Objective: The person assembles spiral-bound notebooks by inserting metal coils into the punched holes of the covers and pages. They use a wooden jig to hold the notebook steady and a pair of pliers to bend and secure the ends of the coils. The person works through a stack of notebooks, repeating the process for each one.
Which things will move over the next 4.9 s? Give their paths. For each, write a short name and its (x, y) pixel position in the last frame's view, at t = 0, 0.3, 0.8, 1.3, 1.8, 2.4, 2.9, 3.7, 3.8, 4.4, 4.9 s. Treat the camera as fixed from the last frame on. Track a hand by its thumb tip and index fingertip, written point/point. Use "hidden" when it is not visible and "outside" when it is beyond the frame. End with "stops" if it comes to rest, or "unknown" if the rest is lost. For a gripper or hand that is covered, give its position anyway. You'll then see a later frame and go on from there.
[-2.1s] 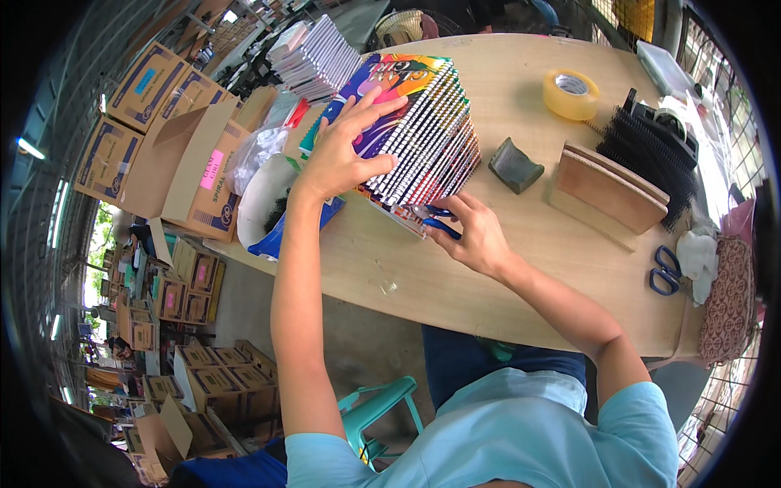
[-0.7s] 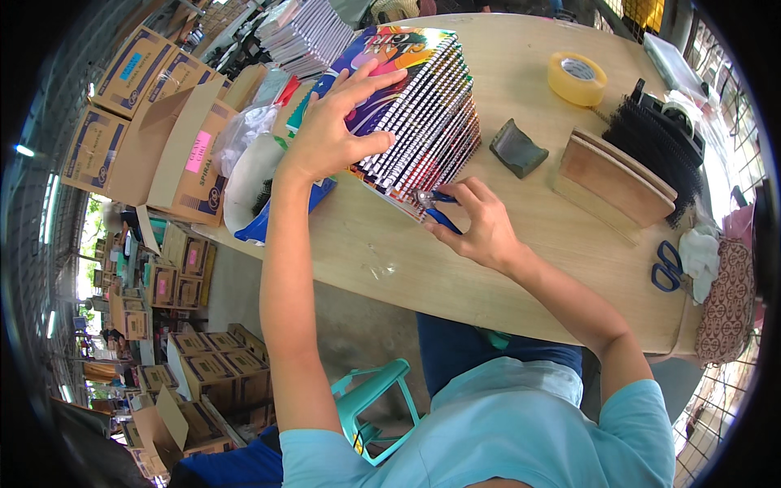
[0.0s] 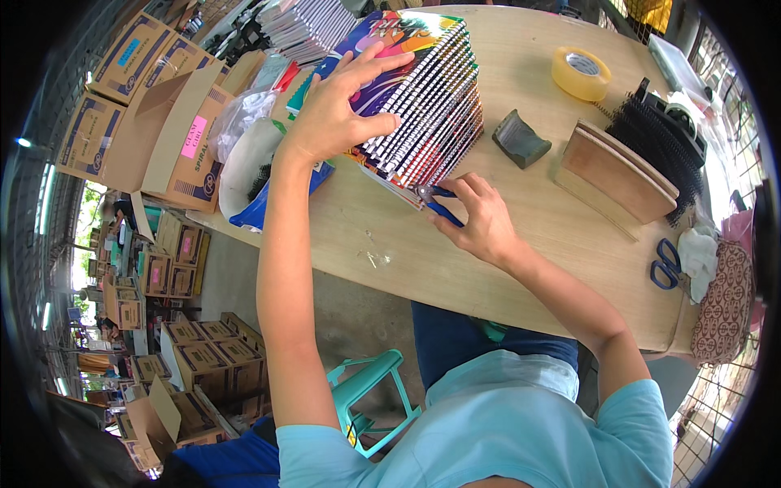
blue-handled pliers: (439, 201) (448, 213) (446, 199) (445, 201) (450, 201) (452, 203) (458, 217) (448, 203) (447, 209) stops
right hand: (437, 210)/(446, 186) (437, 205)/(436, 210) (441, 208)/(442, 200) (440, 215)/(447, 189) (446, 210)/(451, 191) (447, 211)/(454, 207) (447, 206)/(455, 217) (452, 213)/(460, 209) (451, 218)/(458, 202) (451, 215)/(461, 209) (450, 218)/(463, 214)

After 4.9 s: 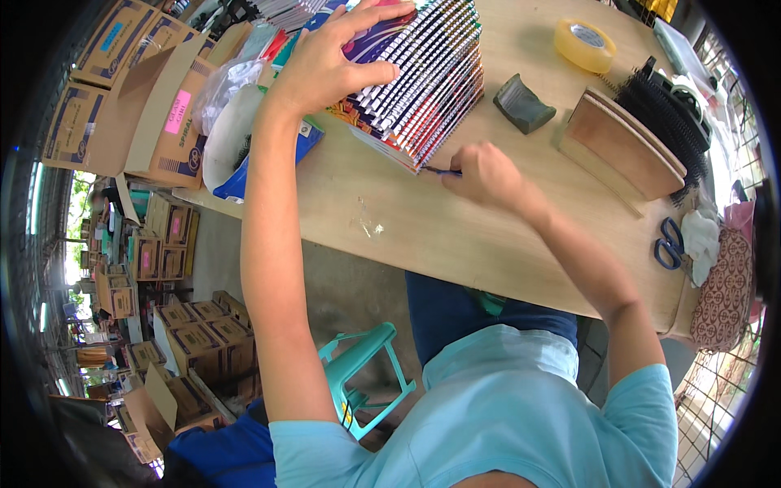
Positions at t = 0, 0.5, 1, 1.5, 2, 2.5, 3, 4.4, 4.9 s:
blue-handled pliers: (445, 172) (444, 184) (441, 172) (535, 185) stops
stack of colorful spiral notebooks: (406, 62) (406, 62) (406, 62) (389, 61) (400, 74) (403, 74) (385, 80) (376, 77) (378, 78)
left hand: (390, 72)/(416, 9) (390, 71)/(407, 2) (395, 48)/outside (313, 119)/(332, 114) (464, 204)/(452, 171) (333, 116)/(351, 111) (344, 174)/(377, 152) (270, 53)/(317, 34) (241, 139)/(262, 115)
right hand: (448, 184)/(462, 180) (449, 198)/(454, 174) (451, 178)/(461, 169) (473, 113)/(469, 116) (498, 43)/(469, 55) (516, 97)/(481, 94) (461, 26)/(433, 49) (413, 80)/(472, 51) (506, 178)/(523, 138)

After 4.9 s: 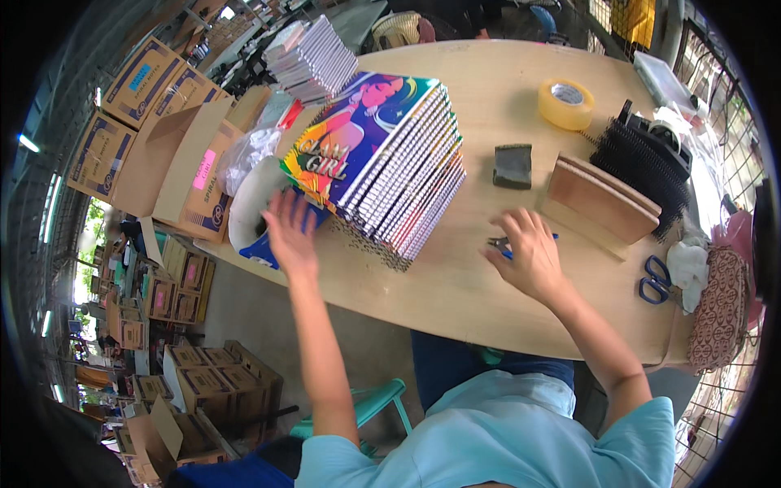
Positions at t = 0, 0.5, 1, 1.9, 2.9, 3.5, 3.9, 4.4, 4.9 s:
blue-handled pliers: (510, 248) (447, 262) (429, 261) stops
left hand: (266, 212)/(283, 190) (412, 270)/(387, 262) (408, 267)/(392, 267) (409, 265)/(395, 266) (405, 266)/(393, 263) (402, 265)/(392, 261) (401, 266)/(392, 260) (397, 266)/(388, 260) (395, 265)/(386, 257)
right hand: (490, 245)/(504, 208) (449, 273)/(457, 248) (429, 274)/(441, 246) stops

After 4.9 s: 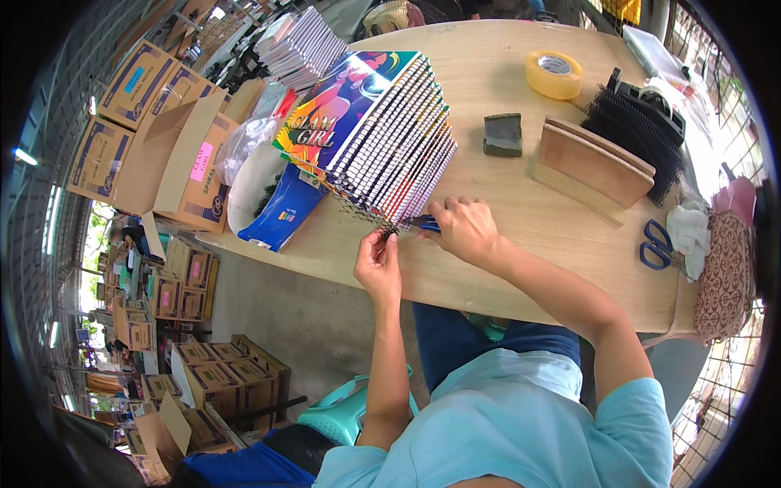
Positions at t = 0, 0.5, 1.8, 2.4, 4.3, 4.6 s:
blue-handled pliers: (425, 223) (421, 223) (416, 221) (421, 216) (468, 200) (427, 211)
left hand: (393, 237)/(383, 230) (392, 234)/(384, 229) (386, 233)/(377, 225) (382, 226)/(373, 220) (288, 202)/(275, 188) (354, 231)/(346, 219)
right hand: (423, 241)/(439, 215) (418, 238)/(433, 211) (416, 238)/(431, 211) (413, 234)/(432, 208) (454, 215)/(470, 194) (423, 227)/(437, 197)

